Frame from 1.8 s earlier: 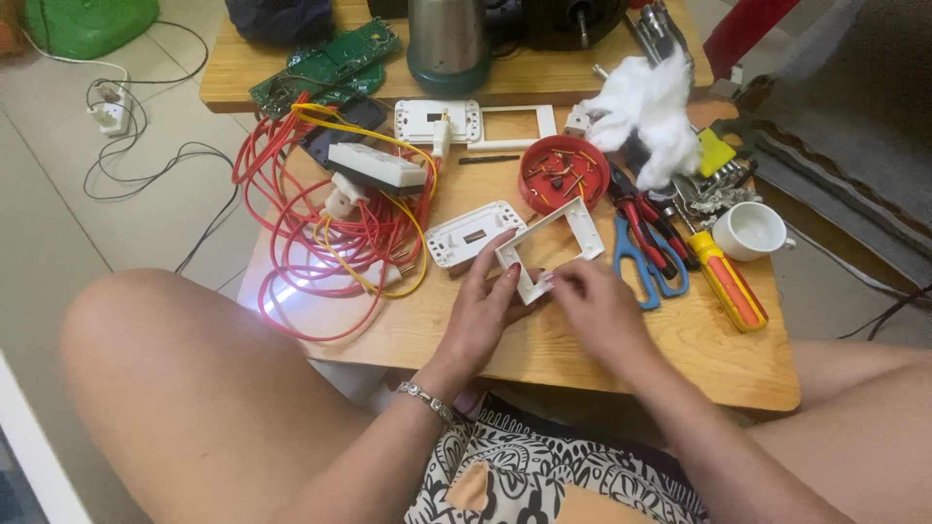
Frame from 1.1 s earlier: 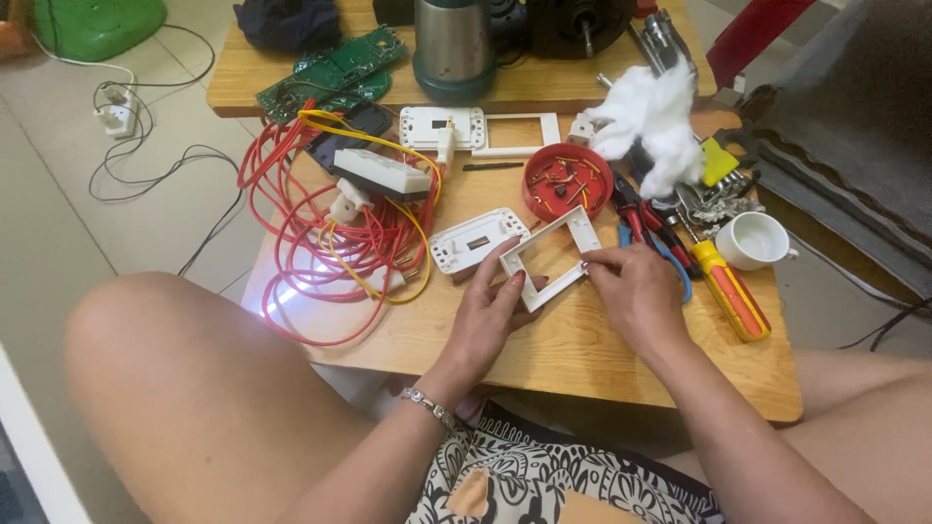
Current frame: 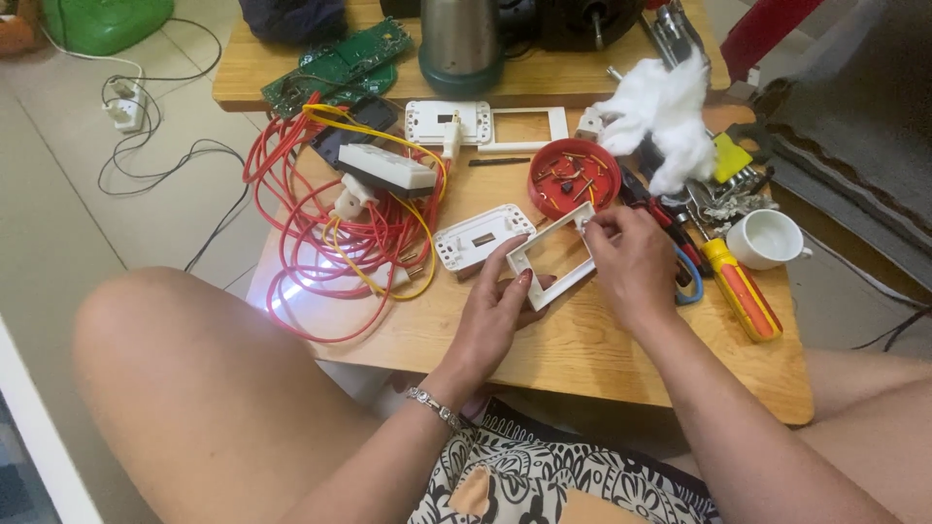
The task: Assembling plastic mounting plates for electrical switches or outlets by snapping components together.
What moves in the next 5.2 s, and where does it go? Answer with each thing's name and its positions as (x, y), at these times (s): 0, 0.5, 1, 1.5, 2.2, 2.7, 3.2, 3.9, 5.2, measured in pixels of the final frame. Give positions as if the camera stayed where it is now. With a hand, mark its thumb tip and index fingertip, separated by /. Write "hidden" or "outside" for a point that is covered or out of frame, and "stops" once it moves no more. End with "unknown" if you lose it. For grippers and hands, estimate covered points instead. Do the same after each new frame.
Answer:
left hand: (525, 271)/(523, 233) (523, 269)/(521, 232) (524, 268)/(521, 232) (524, 268)/(521, 230) (508, 262)/(519, 235) (508, 263)/(526, 239) (507, 264)/(522, 237) (499, 259)/(514, 236) (507, 264)/(519, 241)
right hand: (587, 232)/(593, 230) (589, 231)/(594, 231) (578, 274)/(582, 276) (565, 278)/(570, 280) (542, 291)/(542, 292) (537, 286)/(538, 281) (531, 284)/(525, 275) (537, 292)/(528, 281) (535, 286)/(522, 272)

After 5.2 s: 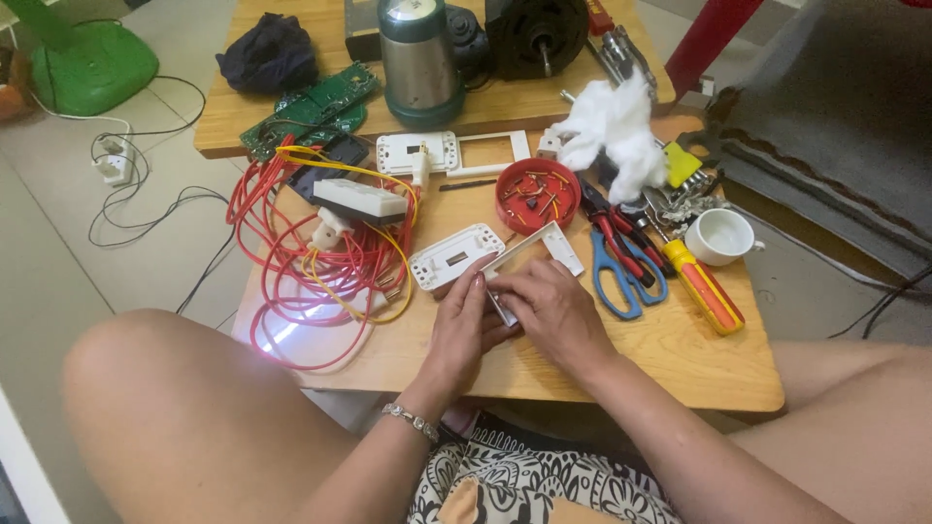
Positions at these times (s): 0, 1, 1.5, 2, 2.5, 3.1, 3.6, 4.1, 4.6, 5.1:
small white cotton wad: hidden hidden (540, 243) (506, 252) (499, 263) hidden hidden hidden hidden hidden
left hand: (476, 278)/(488, 255) (478, 279)/(489, 257) (499, 289)/(477, 247) (501, 294)/(483, 249) (510, 304)/(488, 253) stops
right hand: (503, 298)/(490, 285) (507, 304)/(500, 298) (549, 254)/(550, 244) (510, 257)/(510, 251) (508, 265)/(505, 259) (498, 286)/(492, 277) (503, 275)/(493, 268) (501, 276)/(493, 264) (503, 285)/(496, 281) (510, 291)/(507, 289)

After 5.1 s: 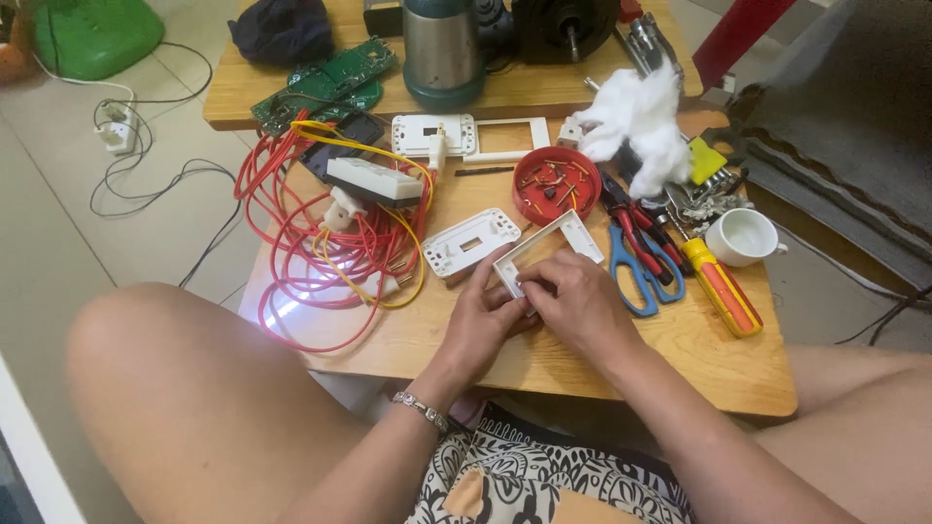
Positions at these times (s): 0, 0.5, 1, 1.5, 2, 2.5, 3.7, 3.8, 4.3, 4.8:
small white cotton wad: hidden hidden hidden hidden hidden hidden (547, 288) (558, 274) (569, 260) (569, 259)
right hand: (528, 286)/(524, 284) (525, 284)/(507, 271) (520, 275)/(507, 270) (517, 279)/(510, 272) (520, 282)/(513, 276) (532, 296)/(529, 291) (550, 296)/(558, 296) (563, 286)/(568, 286) (575, 267)/(580, 265) (576, 268)/(581, 265)

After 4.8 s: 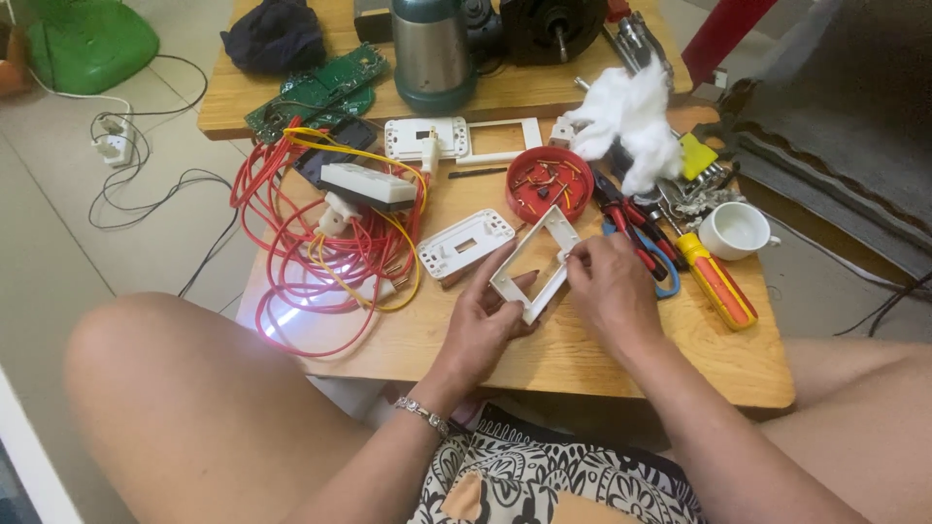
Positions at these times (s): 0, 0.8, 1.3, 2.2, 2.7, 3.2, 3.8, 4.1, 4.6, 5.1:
white rectangular plastic switch frame: (537, 263) (533, 251) (532, 261) (532, 266) (532, 268) (531, 269) (534, 267) (541, 287) (535, 296) (547, 295)
small white cotton wad: (562, 256) (591, 240) (554, 230) (555, 238) hidden hidden hidden hidden hidden (507, 251)
left hand: (517, 308)/(509, 236) (505, 279)/(482, 230) (509, 285)/(499, 239) (511, 287)/(504, 245) (510, 289)/(503, 246) (510, 287)/(504, 245) (517, 290)/(513, 242) (483, 268)/(511, 258) (511, 295)/(500, 258) (526, 305)/(503, 252)
right hand: (569, 265)/(575, 261) (602, 249)/(603, 245) (559, 236)/(558, 219) (559, 246)/(560, 238) (561, 238)/(562, 232) (550, 224)/(552, 217) (555, 218)/(554, 214) (527, 244)/(520, 234) (505, 268)/(488, 256) (517, 254)/(507, 245)

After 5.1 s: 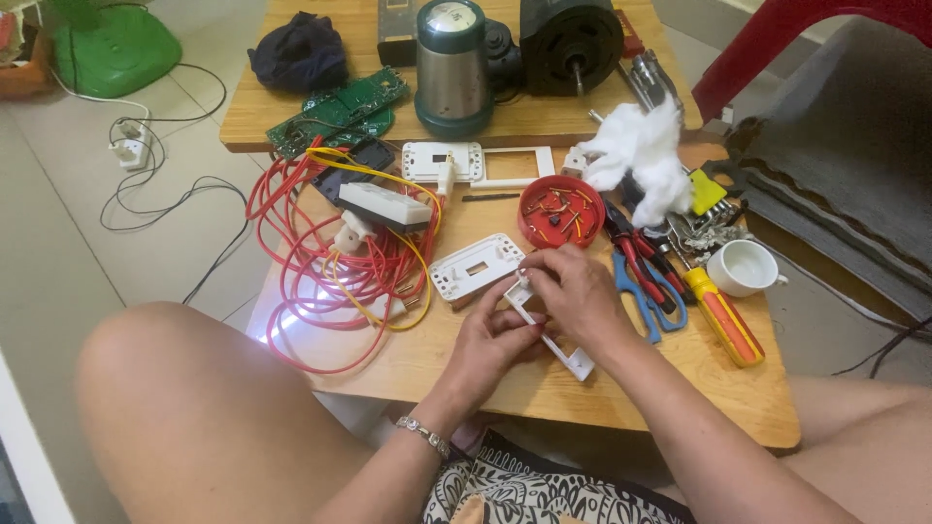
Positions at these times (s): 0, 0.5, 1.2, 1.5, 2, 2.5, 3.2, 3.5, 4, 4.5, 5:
white rectangular plastic switch frame: (559, 320) (561, 318) (561, 311) (557, 308) (556, 307) (551, 304) stops
small white cotton wad: (521, 274) (532, 263) (537, 254) (556, 269) hidden hidden (534, 273) (521, 293) hidden hidden hidden
right hand: (531, 277)/(521, 268) (538, 268)/(532, 259) (544, 263)/(546, 260) (562, 276)/(563, 271) (534, 273)/(535, 265) (524, 291)/(519, 281) (539, 276)/(540, 269) (528, 295)/(524, 290) (540, 269)/(542, 262) (534, 274)/(530, 258) (535, 265)/(533, 255)

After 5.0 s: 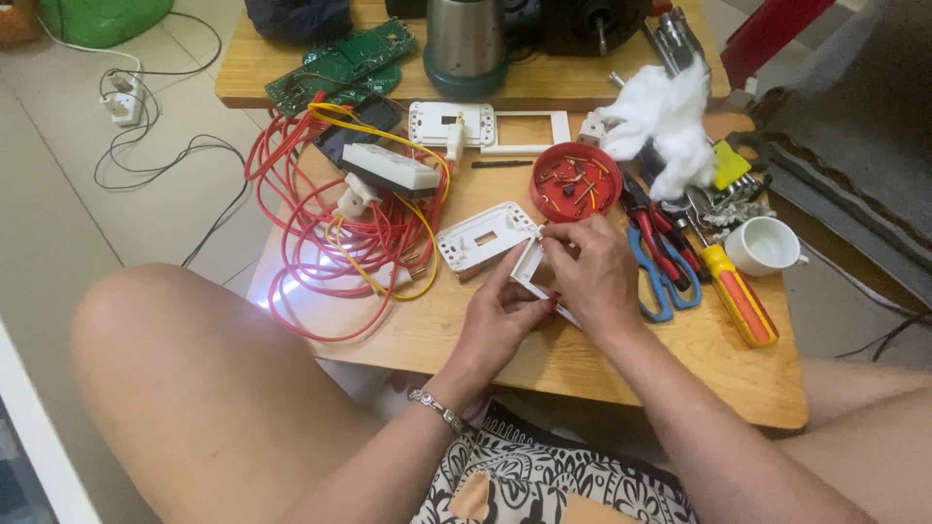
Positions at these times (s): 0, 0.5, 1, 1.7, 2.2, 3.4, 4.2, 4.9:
small white cotton wad: hidden hidden (543, 234) (562, 237) (571, 240) (574, 254) hidden hidden
right hand: (546, 245)/(545, 234) (539, 249)/(539, 238) (547, 239)/(543, 228) (568, 250)/(560, 227) (581, 252)/(575, 235) (580, 258)/(584, 248) (570, 254)/(575, 241) (547, 257)/(547, 249)

